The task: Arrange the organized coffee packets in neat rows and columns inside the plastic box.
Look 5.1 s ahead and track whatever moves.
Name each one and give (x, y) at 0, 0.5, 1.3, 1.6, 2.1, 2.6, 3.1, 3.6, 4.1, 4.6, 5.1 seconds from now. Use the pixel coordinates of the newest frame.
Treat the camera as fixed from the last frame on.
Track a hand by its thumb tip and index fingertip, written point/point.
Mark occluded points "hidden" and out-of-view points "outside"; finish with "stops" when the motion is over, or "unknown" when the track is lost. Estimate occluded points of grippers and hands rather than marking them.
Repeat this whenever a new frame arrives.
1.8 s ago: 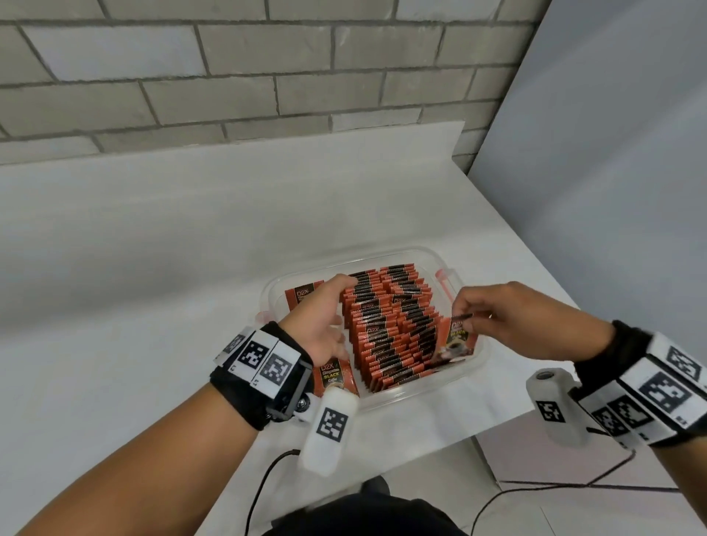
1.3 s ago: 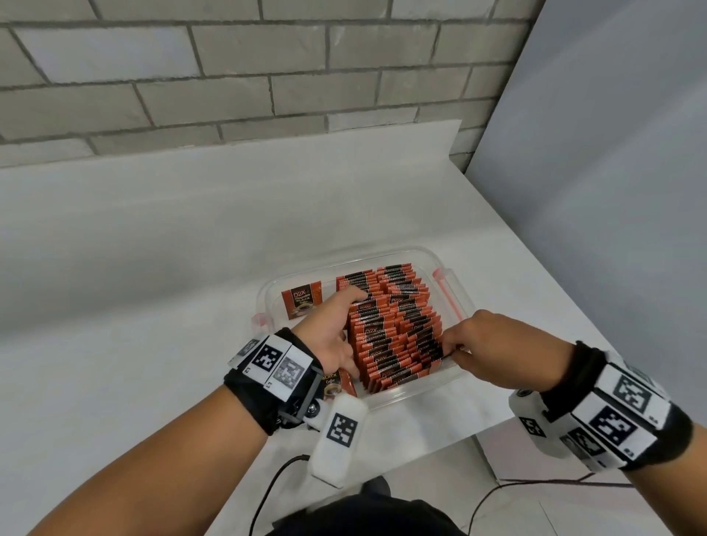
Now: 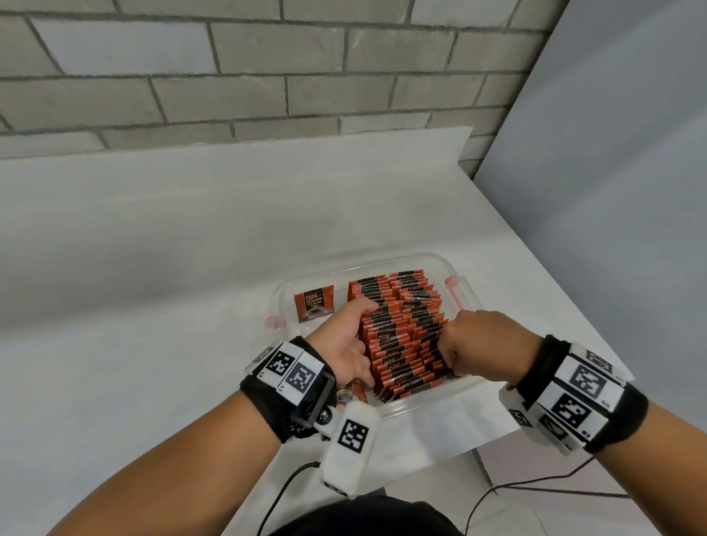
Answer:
small stack of coffee packets: (352, 392) (352, 392) (352, 392) (352, 392) (346, 392) (310, 323) (315, 329) stops
left hand: (382, 312)/(390, 333) (382, 309)/(388, 329) (268, 293)/(269, 288) (278, 310)/(281, 307) stops
right hand: (451, 358)/(448, 364) (452, 361)/(446, 380) (326, 356)/(319, 345) (313, 365)/(319, 352) (334, 391)/(333, 374) (315, 317)/(310, 313) (319, 319)/(313, 318) (328, 315)/(324, 317) (318, 313)/(316, 319) (316, 321)/(297, 312) (315, 310)/(309, 316)

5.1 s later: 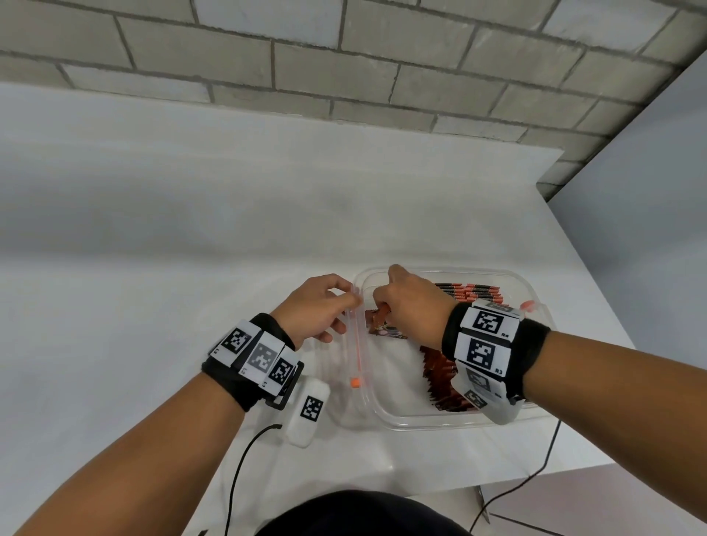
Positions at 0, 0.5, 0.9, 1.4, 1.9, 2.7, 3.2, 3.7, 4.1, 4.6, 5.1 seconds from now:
small stack of coffee packets: (382, 324) (443, 306) (476, 295) (485, 296) (494, 307) (488, 320) (494, 321) (480, 320) (453, 308) (454, 317) (452, 321)
orange-black coffee packet: hidden hidden hidden hidden hidden hidden hidden hidden (544, 349) (539, 397) (529, 393)
left hand: (362, 293)/(358, 292) (447, 278)/(429, 255) (487, 304)/(506, 293) (501, 311)/(512, 286) (479, 293)/(495, 289) (499, 313)/(518, 328) (508, 301)/(536, 309) (496, 319)/(508, 316) (474, 294)/(474, 295) (476, 306)/(472, 304) (474, 311)/(470, 308)
right hand: (392, 304)/(384, 308) (445, 291)/(437, 282) (488, 288)/(488, 259) (516, 294)/(495, 287) (524, 300)/(509, 288) (462, 364)/(486, 253) (465, 354)/(478, 256) (497, 317)/(498, 266) (556, 347)/(554, 342) (559, 383)/(542, 394) (543, 378)/(525, 383)

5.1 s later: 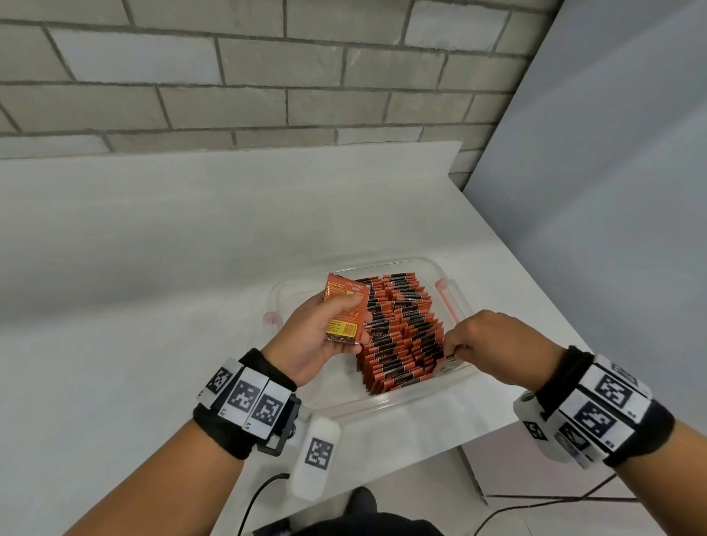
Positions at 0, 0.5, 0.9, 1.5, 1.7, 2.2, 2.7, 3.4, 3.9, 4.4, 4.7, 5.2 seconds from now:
small stack of coffee packets: (346, 309) (342, 315) (339, 314) (347, 316) (361, 321) (337, 302) (346, 293) (354, 300) (326, 300) (333, 302) (332, 303) (342, 307)
orange-black coffee packet: hidden hidden hidden hidden hidden (367, 302) (385, 300) (384, 338) (405, 375) hidden hidden hidden
left hand: (361, 296)/(368, 295) (355, 301)/(363, 299) (351, 301)/(359, 298) (359, 309)/(368, 297) (378, 320)/(385, 303) (365, 308)/(371, 291) (383, 311)/(381, 287) (385, 318)/(382, 298) (344, 292)/(351, 287) (351, 293)/(356, 291) (349, 293)/(354, 291) (350, 300)/(360, 295)
right hand: (453, 345)/(441, 354) (447, 353)/(441, 363) (447, 356)/(441, 363) (426, 334)/(424, 322) (383, 314)/(378, 278) (372, 330)/(374, 310) (392, 296)/(393, 270) (395, 318)/(376, 283) (413, 363)/(398, 368) (408, 367)/(402, 377) (412, 365)/(406, 378) (393, 332)/(393, 325)

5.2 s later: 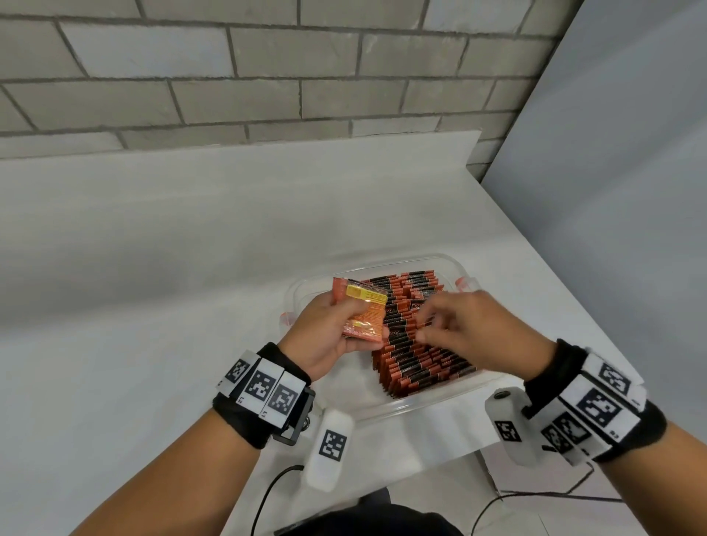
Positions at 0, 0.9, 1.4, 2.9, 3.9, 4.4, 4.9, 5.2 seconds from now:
small stack of coffee packets: (361, 308) (371, 312) (365, 309) (386, 310) (420, 382) hidden hidden hidden
orange-black coffee packet: hidden (400, 319) (470, 357) hidden hidden hidden hidden hidden
left hand: (369, 301)/(380, 296) (400, 319)/(405, 306) (389, 304)/(390, 299) (394, 322)/(397, 299) (396, 312)/(403, 338) (394, 313)/(402, 335) (393, 311)/(401, 330) (390, 302)/(402, 320)
right hand: (414, 335)/(414, 328) (409, 309)/(396, 275) (481, 348)/(471, 352) (435, 324)/(430, 314) (430, 368)/(424, 376) (437, 366)/(428, 375) (432, 374)/(427, 378) (456, 310)/(449, 297)

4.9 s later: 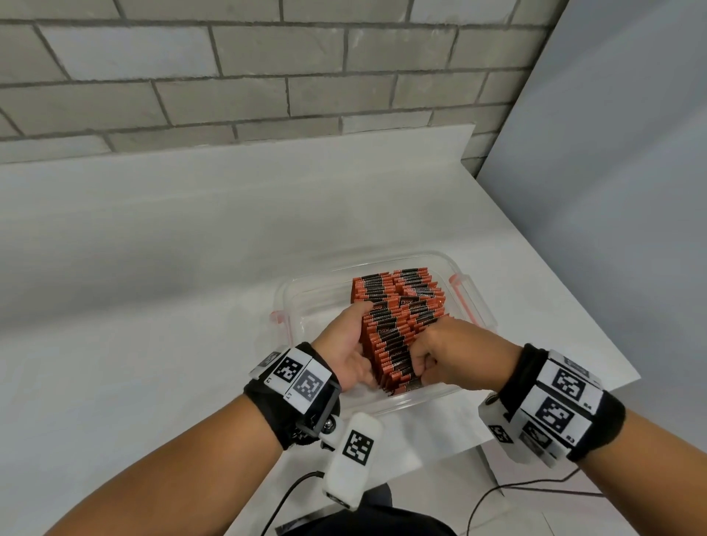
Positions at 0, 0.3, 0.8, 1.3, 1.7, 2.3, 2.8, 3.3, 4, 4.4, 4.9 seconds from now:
left hand: (380, 311)/(388, 329) (377, 301)/(390, 319) (376, 292)/(394, 310) (368, 289)/(367, 302) (370, 288)/(383, 298) (371, 285)/(383, 299) (369, 287)/(383, 299) (372, 288)/(384, 297) (374, 291)/(377, 304) (368, 289)/(374, 306) (378, 289)/(384, 306)
right hand: (420, 374)/(415, 377) (443, 308)/(438, 295) (440, 315)/(446, 295) (434, 284)/(427, 291) (422, 289)/(426, 295) (434, 273)/(436, 280) (442, 275)/(439, 283) (446, 279)/(439, 294) (435, 285)/(435, 283) (439, 297)/(444, 294) (435, 308)/(434, 305)

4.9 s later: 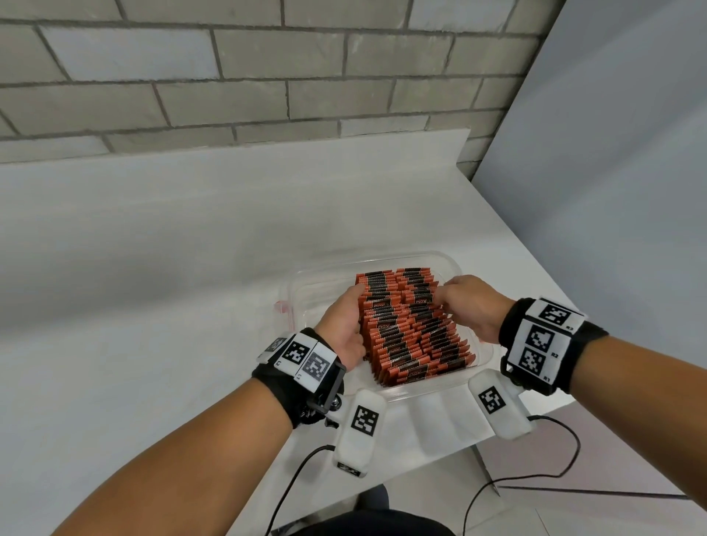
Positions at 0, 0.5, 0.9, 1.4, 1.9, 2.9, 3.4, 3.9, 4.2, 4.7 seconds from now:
left hand: (379, 289)/(386, 306) (381, 282)/(398, 304) (380, 283)/(397, 304) (364, 272)/(377, 286) (368, 260)/(389, 283) (365, 254)/(382, 281) (374, 282)/(373, 301) (383, 286)/(396, 317) (390, 299)/(398, 333) (408, 303)/(416, 329)
right hand: (434, 308)/(434, 306) (435, 311)/(426, 306) (435, 315)/(424, 309) (422, 281)/(416, 293) (416, 255)/(408, 283) (412, 254)/(407, 283) (421, 263)/(420, 294) (423, 272)/(449, 281) (424, 281)/(423, 313) (421, 294)/(418, 326)

